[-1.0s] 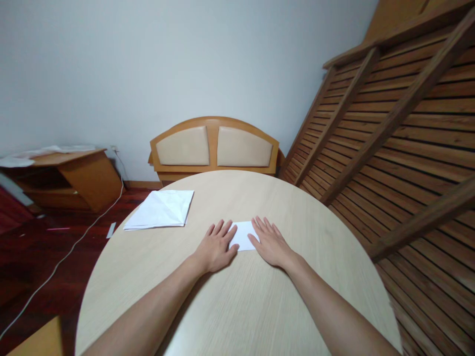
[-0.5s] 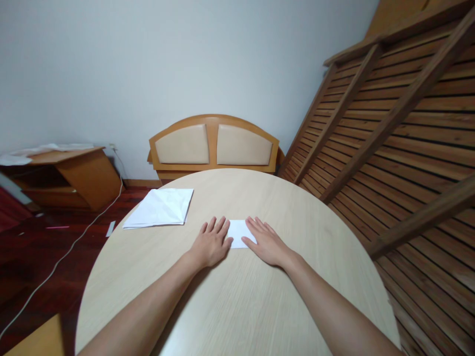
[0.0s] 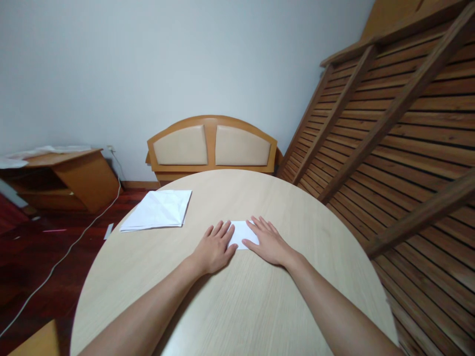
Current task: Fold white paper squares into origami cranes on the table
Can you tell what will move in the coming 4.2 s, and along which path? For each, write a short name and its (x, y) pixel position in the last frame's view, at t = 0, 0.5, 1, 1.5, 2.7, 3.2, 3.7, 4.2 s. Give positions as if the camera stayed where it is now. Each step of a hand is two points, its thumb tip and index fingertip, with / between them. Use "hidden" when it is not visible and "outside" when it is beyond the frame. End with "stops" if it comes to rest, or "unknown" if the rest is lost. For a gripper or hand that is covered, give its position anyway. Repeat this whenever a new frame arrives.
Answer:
folded white origami paper: (241, 234) (242, 234) (238, 237) (237, 224) (240, 243) (239, 239) (242, 231) (244, 225)
left hand: (237, 246)/(236, 228) (236, 246)/(234, 227) (231, 232)/(229, 210) (219, 218)/(222, 217) (237, 249)/(244, 238) (232, 246)/(241, 243) (240, 261)/(243, 246) (232, 234)/(230, 241)
right hand: (243, 241)/(247, 221) (249, 234)/(251, 220) (250, 228)/(247, 229) (253, 225)/(255, 229) (254, 233)/(252, 227) (255, 241)/(244, 236) (251, 242)/(247, 232) (250, 241)/(247, 240)

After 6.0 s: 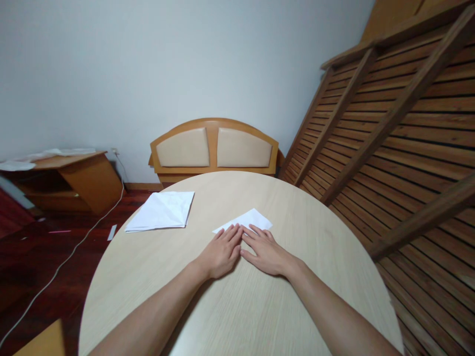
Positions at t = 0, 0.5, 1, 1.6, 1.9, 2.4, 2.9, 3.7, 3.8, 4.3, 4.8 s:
folded white origami paper: (246, 222) (245, 225) (242, 229) (242, 229) (242, 228) (244, 228) (242, 231) (233, 246) (233, 246) (236, 245) (241, 263)
left hand: (239, 247)/(244, 228) (239, 247)/(243, 236) (236, 242)/(239, 237) (237, 243)/(238, 236) (237, 243)/(239, 236) (233, 234)/(236, 235) (230, 224)/(232, 225) (225, 222)/(225, 229) (225, 222)/(225, 228) (230, 222)/(227, 229) (243, 235)/(243, 240)
right hand: (240, 252)/(236, 232) (256, 239)/(253, 225) (250, 243)/(244, 234) (248, 243)/(244, 235) (247, 239)/(247, 240) (249, 232)/(249, 233) (258, 220)/(258, 217) (259, 237)/(244, 232) (260, 237)/(244, 232) (260, 236)/(242, 234) (245, 238)/(244, 241)

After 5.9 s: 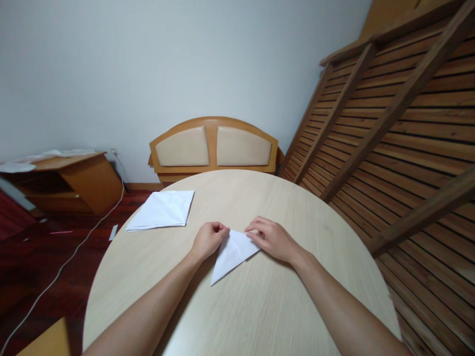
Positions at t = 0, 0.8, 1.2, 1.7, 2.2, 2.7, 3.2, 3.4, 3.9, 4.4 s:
folded white origami paper: (233, 251) (240, 237) (241, 237) (241, 237) stops
left hand: (229, 227)/(228, 235) (243, 249)/(245, 230) (241, 248)/(244, 231) (240, 249)/(244, 232) (240, 245)/(246, 232) (239, 246)/(244, 231) (237, 243)/(245, 232) (237, 243)/(245, 232) (239, 244)/(245, 231) (239, 245)/(240, 237)
right hand: (249, 233)/(246, 235) (248, 236)/(241, 231) (247, 243)/(241, 235) (247, 240)/(241, 235) (245, 242)/(240, 236) (245, 238)/(241, 236) (246, 244)/(241, 237) (246, 242)/(241, 236) stops

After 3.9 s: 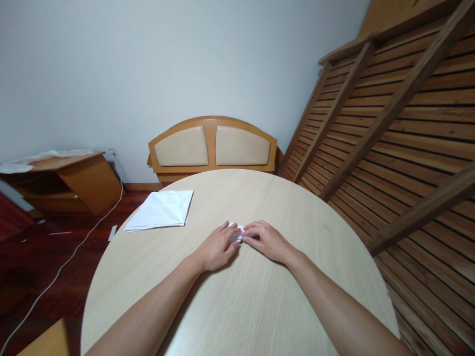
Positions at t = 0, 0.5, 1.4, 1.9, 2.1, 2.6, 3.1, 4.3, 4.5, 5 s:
left hand: (238, 244)/(244, 231) (238, 245)/(239, 236) (238, 240)/(236, 222) (231, 223)/(220, 208) (232, 232)/(229, 211) (238, 248)/(250, 231) (239, 244)/(246, 239) (237, 251)/(234, 227) (237, 251)/(234, 227) (237, 249)/(242, 226)
right hand: (244, 239)/(240, 237) (245, 238)/(240, 238) (249, 232)/(244, 233) (251, 222)/(248, 220) (251, 221)/(249, 216) (259, 217)/(252, 216) (244, 238)/(237, 227) (245, 247)/(248, 221) (244, 243)/(243, 222) (243, 249)/(238, 226)

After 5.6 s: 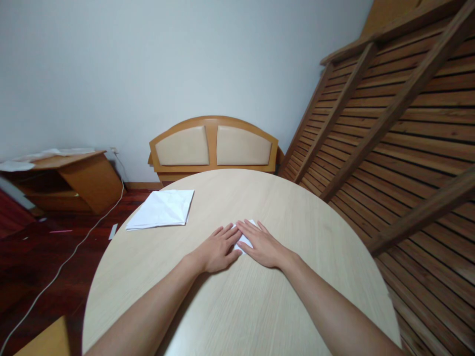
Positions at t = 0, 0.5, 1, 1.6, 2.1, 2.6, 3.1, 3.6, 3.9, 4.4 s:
folded white origami paper: (243, 238) (241, 234) (238, 231) (237, 230) (238, 229) (239, 231) (240, 231) (239, 228) (240, 229) (240, 234)
left hand: (241, 252)/(245, 231) (238, 246)/(236, 227) (232, 237)/(233, 228) (229, 244)/(237, 238) (231, 241)/(237, 240) (232, 238)/(237, 237) (232, 235)/(236, 226) (231, 232)/(233, 226) (230, 236)/(239, 233) (238, 241)/(241, 233)
right hand: (240, 241)/(236, 222) (250, 235)/(244, 224) (244, 240)/(237, 236) (243, 241)/(238, 239) (245, 238)/(239, 239) (245, 237)/(241, 237) (249, 230)/(240, 228) (234, 255)/(235, 229) (244, 241)/(243, 231) (246, 245)/(242, 249)

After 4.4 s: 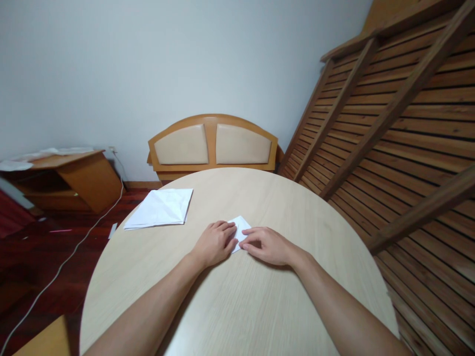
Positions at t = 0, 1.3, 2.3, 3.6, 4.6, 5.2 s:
folded white origami paper: (239, 232) (244, 236) (246, 239) (246, 236) stops
left hand: (237, 240)/(240, 232) (235, 252)/(243, 233) (240, 252)/(251, 245) (239, 248)/(249, 239) stops
right hand: (245, 243)/(242, 248) (248, 230)/(248, 235) (248, 229)/(248, 229) (250, 228)/(248, 219) (249, 233)/(240, 221) (249, 234)/(242, 223)

